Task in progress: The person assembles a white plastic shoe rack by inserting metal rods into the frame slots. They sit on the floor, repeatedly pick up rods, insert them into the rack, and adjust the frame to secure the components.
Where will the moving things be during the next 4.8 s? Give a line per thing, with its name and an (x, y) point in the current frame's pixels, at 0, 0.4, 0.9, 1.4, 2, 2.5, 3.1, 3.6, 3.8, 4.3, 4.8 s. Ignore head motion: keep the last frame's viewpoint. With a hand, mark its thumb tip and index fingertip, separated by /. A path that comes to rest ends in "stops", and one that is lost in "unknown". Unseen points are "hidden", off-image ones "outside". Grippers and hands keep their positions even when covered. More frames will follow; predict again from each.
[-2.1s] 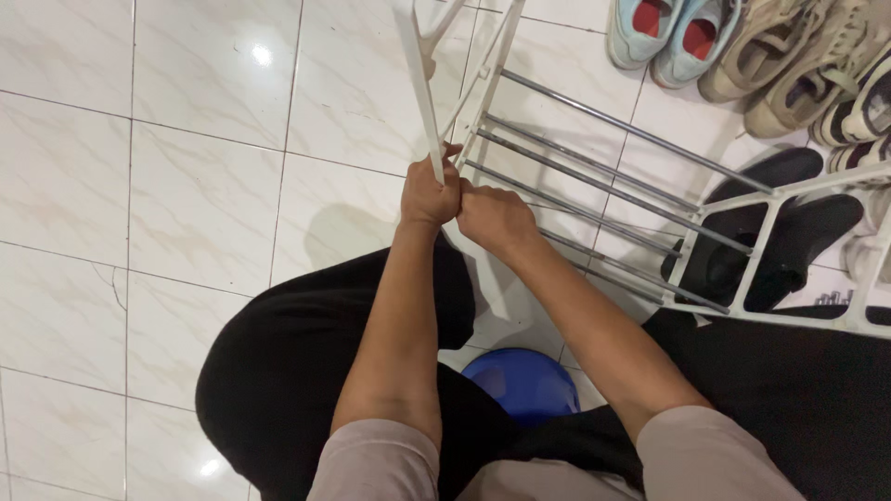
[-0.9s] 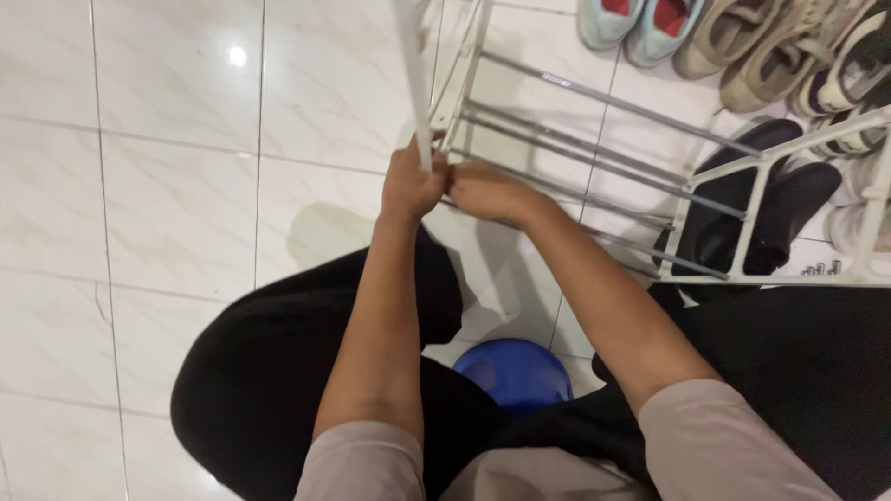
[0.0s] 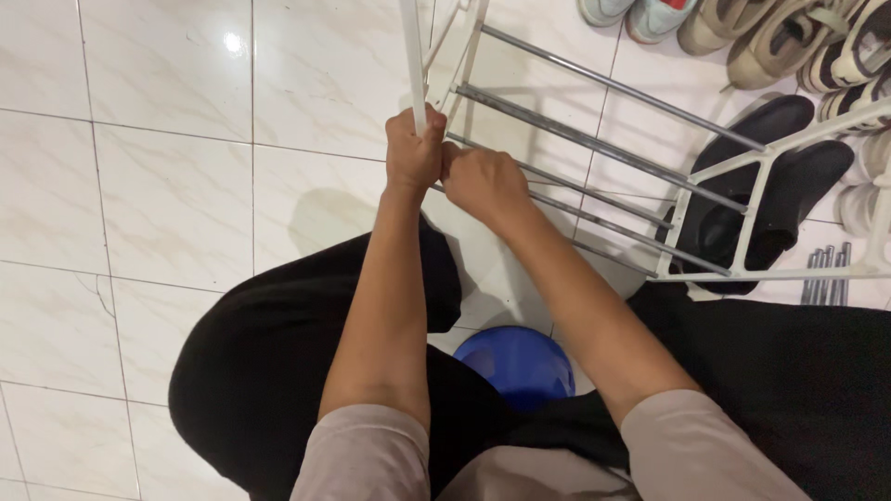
metal rod: (585, 216) (599, 202) (587, 210) (577, 234) (589, 220) (574, 223) (562, 241) (561, 225) (553, 232) (549, 222) (561, 216)
left hand: (445, 111)/(436, 135) (434, 89)/(442, 74) (405, 93)/(434, 136) (410, 97)/(443, 129) (406, 81)/(432, 118) (393, 105)/(437, 135) (428, 133)/(426, 165) (403, 133)/(420, 171) (399, 129)/(424, 166) (385, 121)/(416, 159) (397, 123)/(413, 156)
right hand: (449, 166)/(454, 166) (449, 147)/(459, 154) (453, 161)/(448, 165) (449, 166)/(447, 163) (459, 171)/(455, 173) (476, 190)/(477, 169) (441, 181)/(455, 175) (442, 177)/(452, 193) (439, 169)/(443, 182) (440, 170)/(439, 159) (439, 171)/(446, 187)

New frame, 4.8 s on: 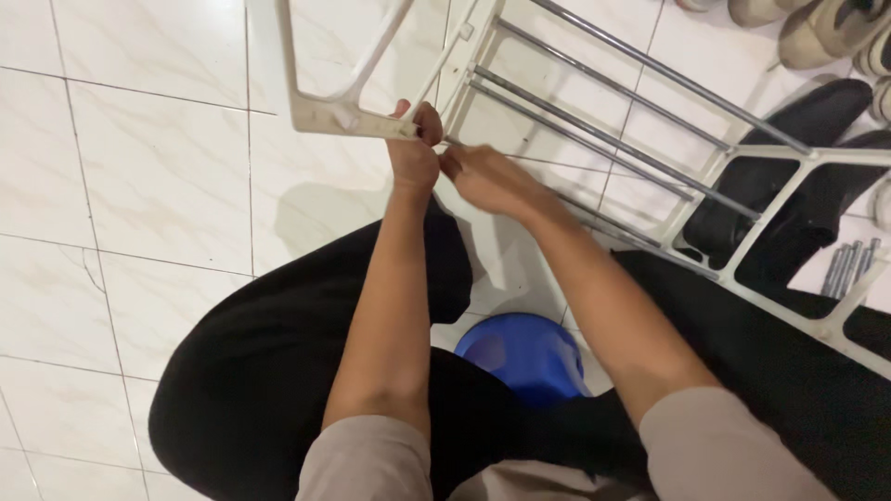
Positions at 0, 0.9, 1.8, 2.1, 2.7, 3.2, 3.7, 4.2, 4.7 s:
white plastic shoe rack: (599, 139) (616, 110) (591, 84) (571, 77) (565, 73) (566, 79) (588, 76) (614, 133) (614, 133)
metal rod: (581, 209) (606, 209) (582, 189) (567, 201) (578, 216) (513, 205) (577, 222) (619, 282) outside
left hand: (402, 106)/(419, 143) (633, 238)/(647, 200) (717, 222)/(680, 210) (712, 224)/(661, 220) (694, 209)/(700, 192) (631, 217)/(611, 209) (709, 217)/(694, 210) (731, 273)/(724, 245) (785, 305)/(752, 283)
right hand: (448, 160)/(455, 176) (645, 303)/(648, 293) (742, 192)/(705, 193) (720, 196)/(699, 202) (719, 175)/(699, 180) (728, 177)/(710, 185) (697, 262)/(722, 240) (812, 283)/(794, 266) outside

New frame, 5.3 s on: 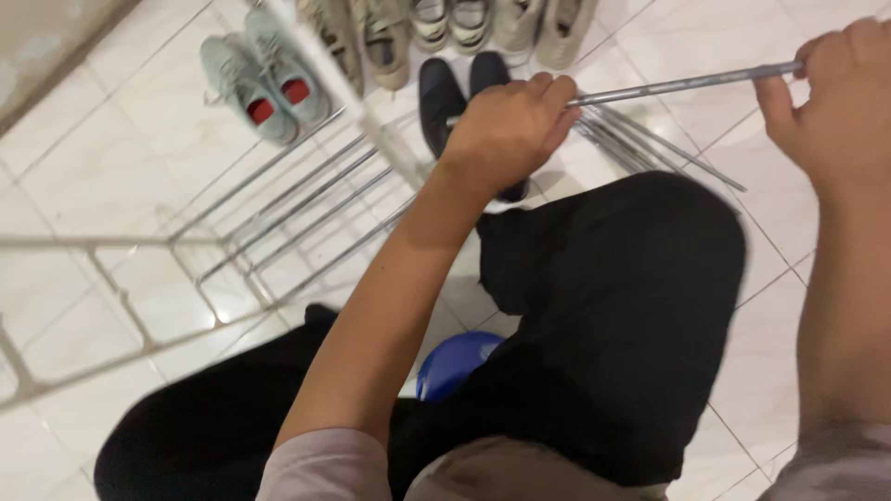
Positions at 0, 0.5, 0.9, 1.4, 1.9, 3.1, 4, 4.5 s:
white plastic shoe rack: (299, 209) (299, 209) (299, 209) (299, 209) (299, 209) (299, 209) (267, 214) (290, 203)
metal rod: (668, 86) (669, 138) (640, 180) (613, 210) (620, 197) (661, 162) hidden hidden
metal rod: (290, 213) (290, 213) (290, 213) (290, 213) (290, 213) (290, 213) (260, 217) (310, 203)
left hand: (576, 115)/(559, 102) (548, 121)/(553, 112) (534, 162)/(541, 154) (536, 205)/(544, 177) (540, 208)/(545, 180) (467, 195)/(465, 188) (195, 301)/(169, 289) (179, 270)/(197, 273)
right hand: (780, 98)/(804, 98) (727, 172)/(739, 167) (679, 208)/(683, 205) (642, 236)/(645, 232) (635, 220)/(637, 213) (593, 83)/(596, 73) (196, 296)/(195, 279) (207, 270)/(192, 263)

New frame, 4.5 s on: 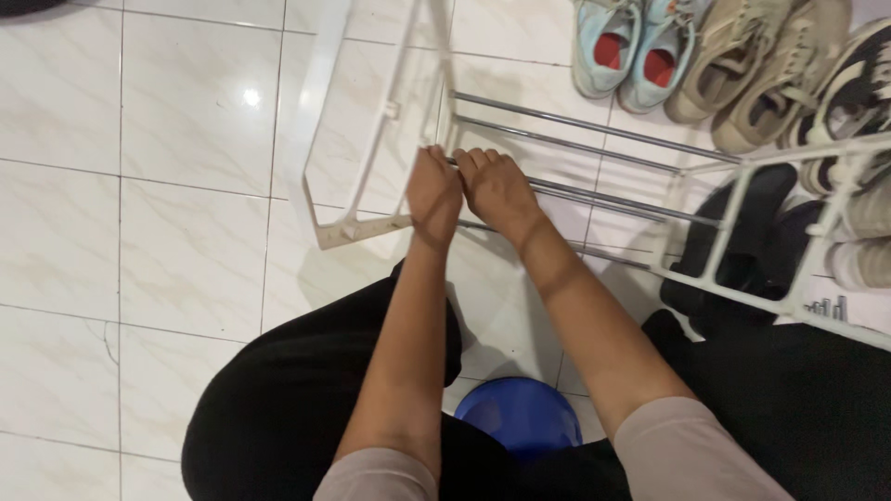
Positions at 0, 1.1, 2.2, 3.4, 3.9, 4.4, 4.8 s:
white plastic shoe rack: (571, 178) (566, 193) (575, 197) (560, 202) (569, 191) (576, 193) (582, 197)
metal rod: (582, 192) (592, 203) (610, 209) (578, 209) (585, 193) (588, 194) (585, 205)
left hand: (438, 149)/(441, 160) (444, 169)/(443, 175) (443, 162)/(442, 184) (435, 182)/(433, 195) (396, 203)/(386, 208) (501, 255)/(501, 244) (566, 226)/(580, 199)
right hand: (465, 176)/(458, 156) (454, 200)/(466, 209) (463, 201)/(468, 205) (441, 205)/(463, 205) (471, 179)/(457, 157) (541, 205)/(536, 193) (647, 240)/(640, 225)

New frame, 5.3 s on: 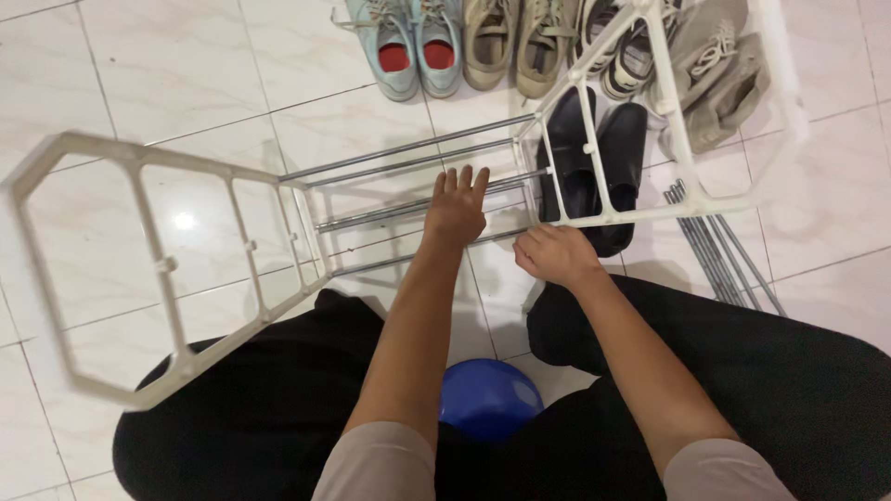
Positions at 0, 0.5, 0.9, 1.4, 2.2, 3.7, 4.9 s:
white plastic shoe rack: (418, 195) (427, 192) (425, 195) (422, 195) (422, 197) (420, 190) (434, 187)
metal rod: (432, 200) (431, 203) (430, 208) (404, 209) (412, 232) (399, 227) (432, 230)
left hand: (471, 202)/(483, 165) (500, 203)/(485, 186) (523, 198)/(517, 186) (532, 193)/(506, 197) (541, 198)/(523, 210) (524, 201)/(519, 195) (553, 230)/(565, 214)
right hand: (518, 243)/(528, 246) (576, 195)/(576, 195) (542, 171)/(532, 184) (541, 170)/(530, 188) (544, 181)/(533, 199) (543, 174)/(536, 181) (603, 248)/(606, 235)

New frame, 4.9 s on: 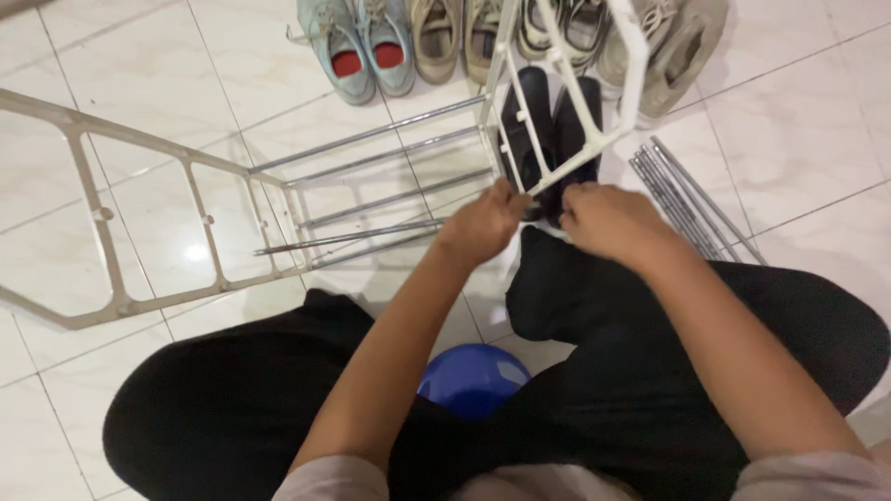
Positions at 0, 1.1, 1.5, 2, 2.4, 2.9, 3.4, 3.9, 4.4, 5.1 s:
white plastic shoe rack: (390, 181) (390, 181) (390, 181) (390, 181) (390, 181) (390, 181) (390, 181) (390, 181) (390, 181) (361, 170)
metal rod: (397, 228) (888, 287) outside (771, 256) (663, 289) (660, 281) (678, 270) (717, 214) hidden hidden
left hand: (517, 211)/(527, 194) (759, 274)/(724, 258) (839, 205)/(838, 180) (671, 200)/(689, 191) (591, 240)/(600, 234) (597, 238)/(601, 236) (609, 239)/(622, 224) (589, 221)/(595, 209) (384, 222)/(370, 224) (256, 207)/(234, 206)
right hand: (568, 221)/(572, 209) outside outside (786, 301)/(796, 291) (674, 321)/(681, 319) (665, 306)/(676, 302) (680, 296)/(686, 290) (787, 209)/(795, 213) (671, 165)/(688, 165) (270, 209)/(274, 185)

